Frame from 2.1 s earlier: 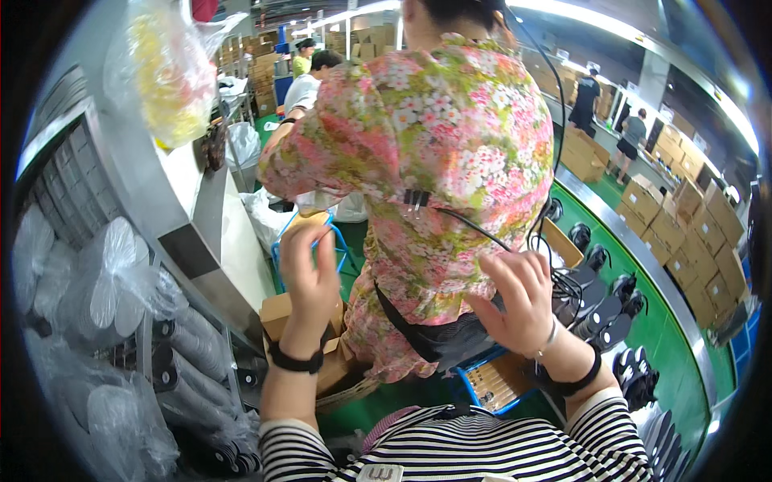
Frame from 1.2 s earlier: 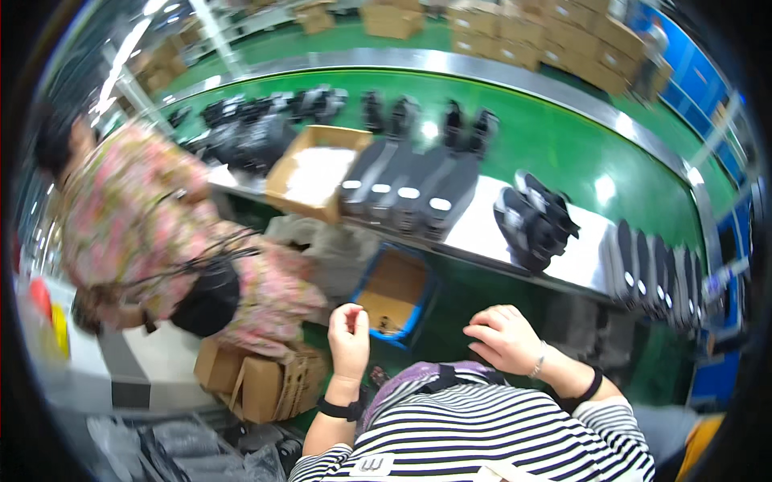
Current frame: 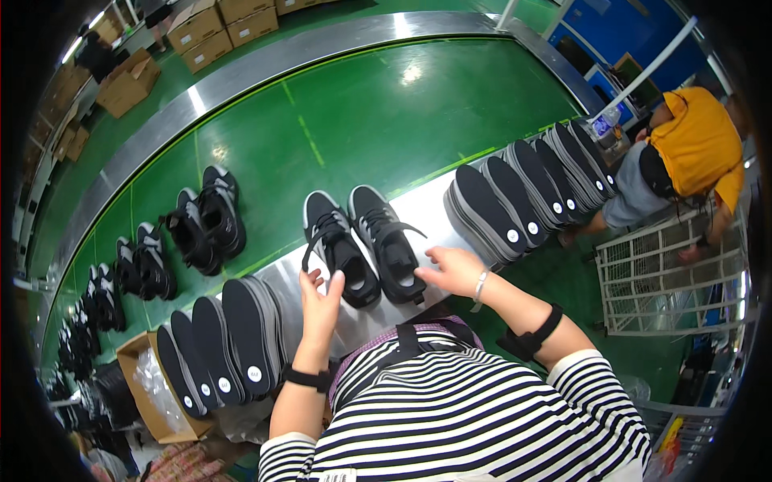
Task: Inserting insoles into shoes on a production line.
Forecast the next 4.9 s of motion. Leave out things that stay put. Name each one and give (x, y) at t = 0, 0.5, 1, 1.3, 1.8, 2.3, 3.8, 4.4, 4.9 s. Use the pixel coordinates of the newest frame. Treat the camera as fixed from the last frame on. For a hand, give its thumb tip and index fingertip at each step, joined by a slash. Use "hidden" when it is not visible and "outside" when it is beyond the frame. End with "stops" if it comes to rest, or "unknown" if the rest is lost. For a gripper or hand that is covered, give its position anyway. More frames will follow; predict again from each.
black and grey sneaker: (340, 249) (348, 226) stops
black and grey sneaker: (193, 233) (193, 233) (193, 233) (193, 233) (193, 233) (193, 233) (198, 230) (249, 165) (308, 164)
black and grey sneaker: (223, 212) (223, 212) (223, 212) (223, 212) (223, 212) (223, 212) (225, 218) (288, 150) (360, 144)
left hand: (339, 276)/(307, 263) (285, 309)/(249, 290) (388, 252)/(382, 235) (383, 229)/(379, 227) (386, 232)/(383, 227) (428, 276)/(422, 265) (207, 252)/(192, 235) (272, 178)/(260, 173) (292, 181)/(271, 181)
right hand: (419, 271)/(429, 261) (395, 271)/(389, 246) (403, 261)/(394, 239) (395, 238)/(390, 234) (406, 248)/(402, 239) (438, 265)/(437, 260) (413, 257)/(420, 247) (446, 217)/(442, 209) (368, 152)/(385, 151)

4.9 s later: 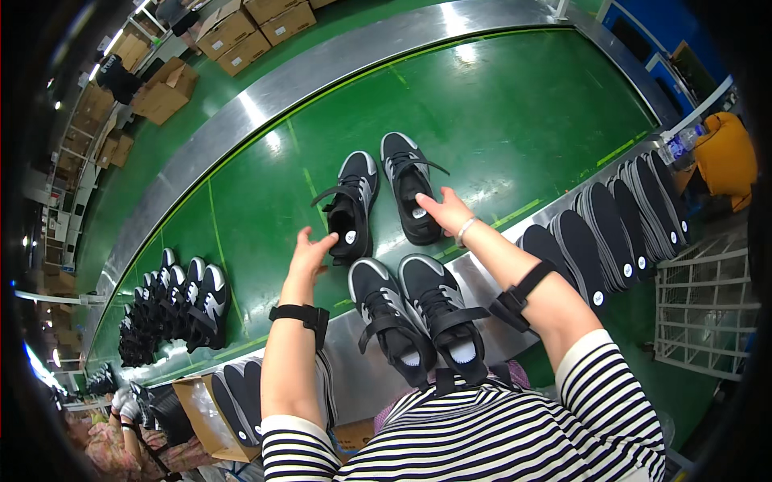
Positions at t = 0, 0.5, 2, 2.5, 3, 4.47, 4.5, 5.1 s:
black and grey sneaker: (390, 322) (390, 322) (390, 322) (390, 322) (390, 322) (390, 322) (390, 322) (417, 307)
black and grey sneaker: (443, 317) (443, 317) (442, 303) (468, 311) (469, 311) (485, 324) (487, 325) (511, 325)
black and grey sneaker: (352, 207) (354, 191) (347, 225) stops
black and grey sneaker: (410, 188) (397, 177) (388, 219) stops
black insole with grey underside: hidden hidden (599, 237) (542, 347) (507, 315) (501, 306) (502, 306) (526, 287)
left hand: (333, 234)/(312, 228) (357, 231)/(347, 213) (476, 339)/(459, 294) (474, 306)/(461, 294) (477, 290)/(472, 285) (490, 292)/(481, 282) (491, 295)/(480, 283) (443, 315)/(432, 298)
right hand: (419, 200)/(440, 191) (420, 221)/(430, 185) (598, 254)/(605, 243) (525, 357)/(529, 360) (531, 353)/(537, 336) (524, 336)/(518, 324) (525, 335)/(519, 324) (562, 269)/(576, 254)

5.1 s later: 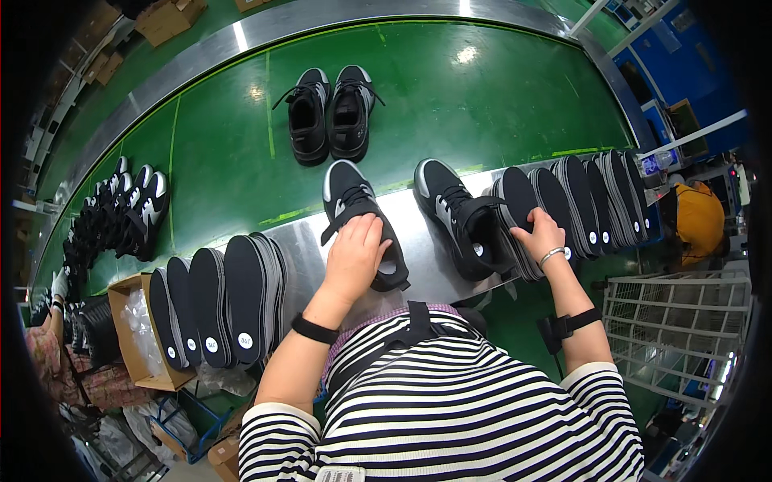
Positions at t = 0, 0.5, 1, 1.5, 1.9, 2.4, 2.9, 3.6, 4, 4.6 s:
black and grey sneaker: (361, 219) (389, 242) (393, 239) (391, 237) (394, 237) (401, 237) (404, 232) (422, 232) (403, 238) (442, 213)
black and grey sneaker: (457, 218) (457, 218) (457, 218) (457, 218) (457, 218) (457, 218) (457, 218) (457, 218) (457, 218) (476, 212)
black insole with grey underside: (522, 205) (433, 259) (420, 257) (423, 257) (426, 256) (429, 256) (432, 257) (436, 259) hidden hidden
left hand: (385, 242)/(377, 219) (397, 217)/(397, 221) (398, 208)/(399, 219) (403, 207)/(406, 218) (406, 206)/(406, 217) (410, 206)/(410, 218) (411, 203)/(415, 218) (424, 200)/(425, 215) (379, 258)/(387, 245) (252, 246)/(257, 249)
right hand: (515, 233)/(532, 221) (479, 278)/(481, 276) (442, 288)/(449, 265) (424, 267)/(423, 265) (429, 267)/(432, 264) (450, 279)/(444, 263) (432, 283)/(425, 252) (456, 233)/(454, 241) (448, 276)/(446, 274) (484, 252)/(488, 214)

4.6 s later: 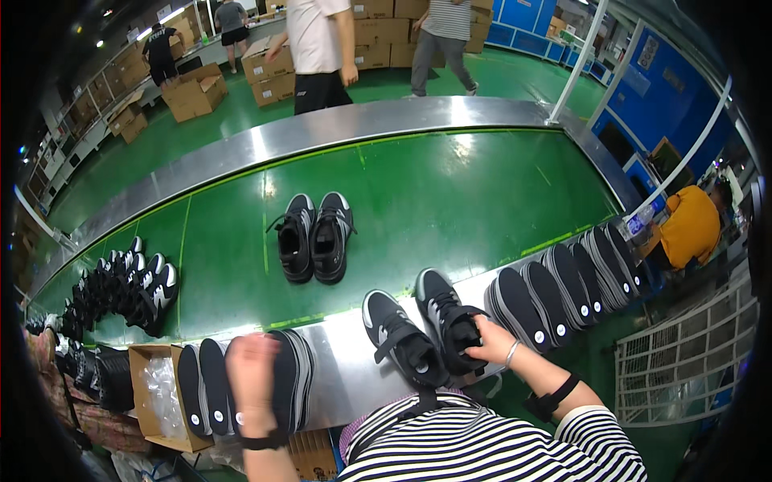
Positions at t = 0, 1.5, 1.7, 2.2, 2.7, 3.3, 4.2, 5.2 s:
black and grey sneaker: (403, 340) (403, 340) (403, 340) (406, 330) (417, 319) (450, 219) (453, 219) (442, 329)
black and grey sneaker: (450, 321) (447, 316) (447, 314) (449, 319) (445, 315) (477, 209) (480, 209) (475, 313)
black and grey sneaker: (297, 237) (297, 237) (297, 237) (297, 237) (297, 237) (288, 227) (349, 231) (350, 244)
black and grey sneaker: (330, 237) (330, 237) (330, 237) (330, 237) (330, 237) (324, 225) (391, 230) (388, 241)
left hand: (261, 346)/(266, 348) (457, 323)/(448, 303) (454, 358)/(444, 333) (439, 376)/(427, 364) (434, 388)/(430, 370) (329, 267)/(313, 257) (395, 267)/(378, 266) (393, 317)/(382, 300)
right hand: (469, 351)/(472, 316) (457, 375)/(468, 360) (457, 372)/(468, 358) (442, 351)/(453, 349) (427, 362)/(449, 352) (473, 229)/(479, 224) (472, 260)/(471, 247) (483, 376)/(475, 360)

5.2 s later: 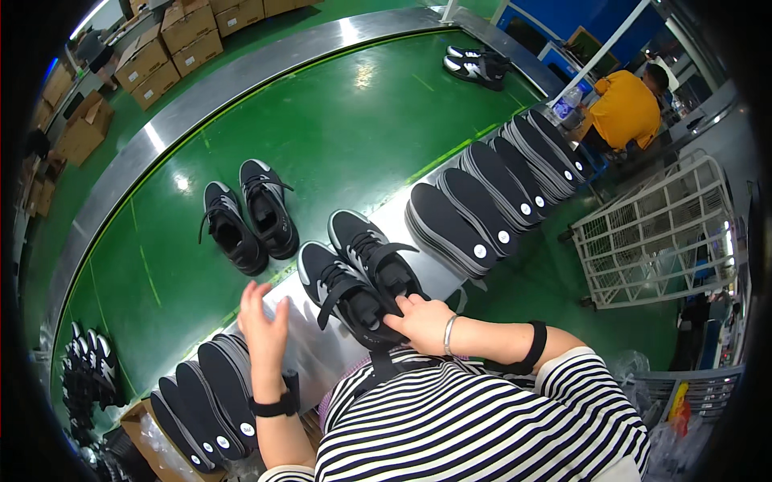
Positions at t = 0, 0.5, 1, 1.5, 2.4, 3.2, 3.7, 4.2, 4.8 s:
black and grey sneaker: (346, 295) (350, 326) stops
left hand: (285, 302)/(268, 287) (347, 363)/(325, 354) (417, 426)/(397, 432) (444, 462)/(431, 470) outside unknown
right hand: (411, 336)/(396, 319) (669, 406)/(660, 439) (674, 363)/(690, 401) unknown

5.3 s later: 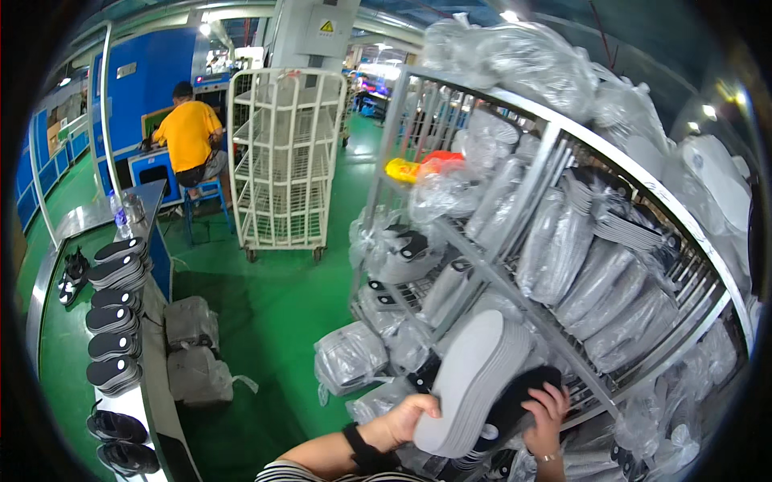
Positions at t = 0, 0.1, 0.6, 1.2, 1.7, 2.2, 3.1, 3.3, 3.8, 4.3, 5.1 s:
black and grey sneaker: (128, 458) (128, 458) (128, 458) (128, 458) (128, 458) (128, 458) (128, 458) (128, 458) (128, 458) (115, 450) (111, 445)
thick stack of insoles: (473, 381) (422, 383) (232, 366) (174, 393) (107, 456) (109, 466) (72, 384) (69, 379) (112, 337) (91, 337) (91, 337)
stack of black insoles: (521, 407) (468, 403) (256, 335) (174, 353) (129, 362) (108, 365) stops
left hand: (426, 413)/(470, 410) (386, 414)/(426, 406) (244, 424)/(254, 389) (206, 424)/(199, 394) outside/(125, 458) outside/(124, 470) (66, 395)/(72, 391) (67, 382)/(71, 384) unknown
right hand: (530, 418)/(527, 409) (479, 404)/(468, 400) (280, 343)/(251, 326) (196, 390)/(184, 368) (133, 365)/(132, 358) (111, 367)/(113, 366) (82, 391)/(75, 366) (80, 382)/(72, 367) (109, 332)/(114, 335) (109, 377)/(102, 377) (127, 418)/(119, 420)

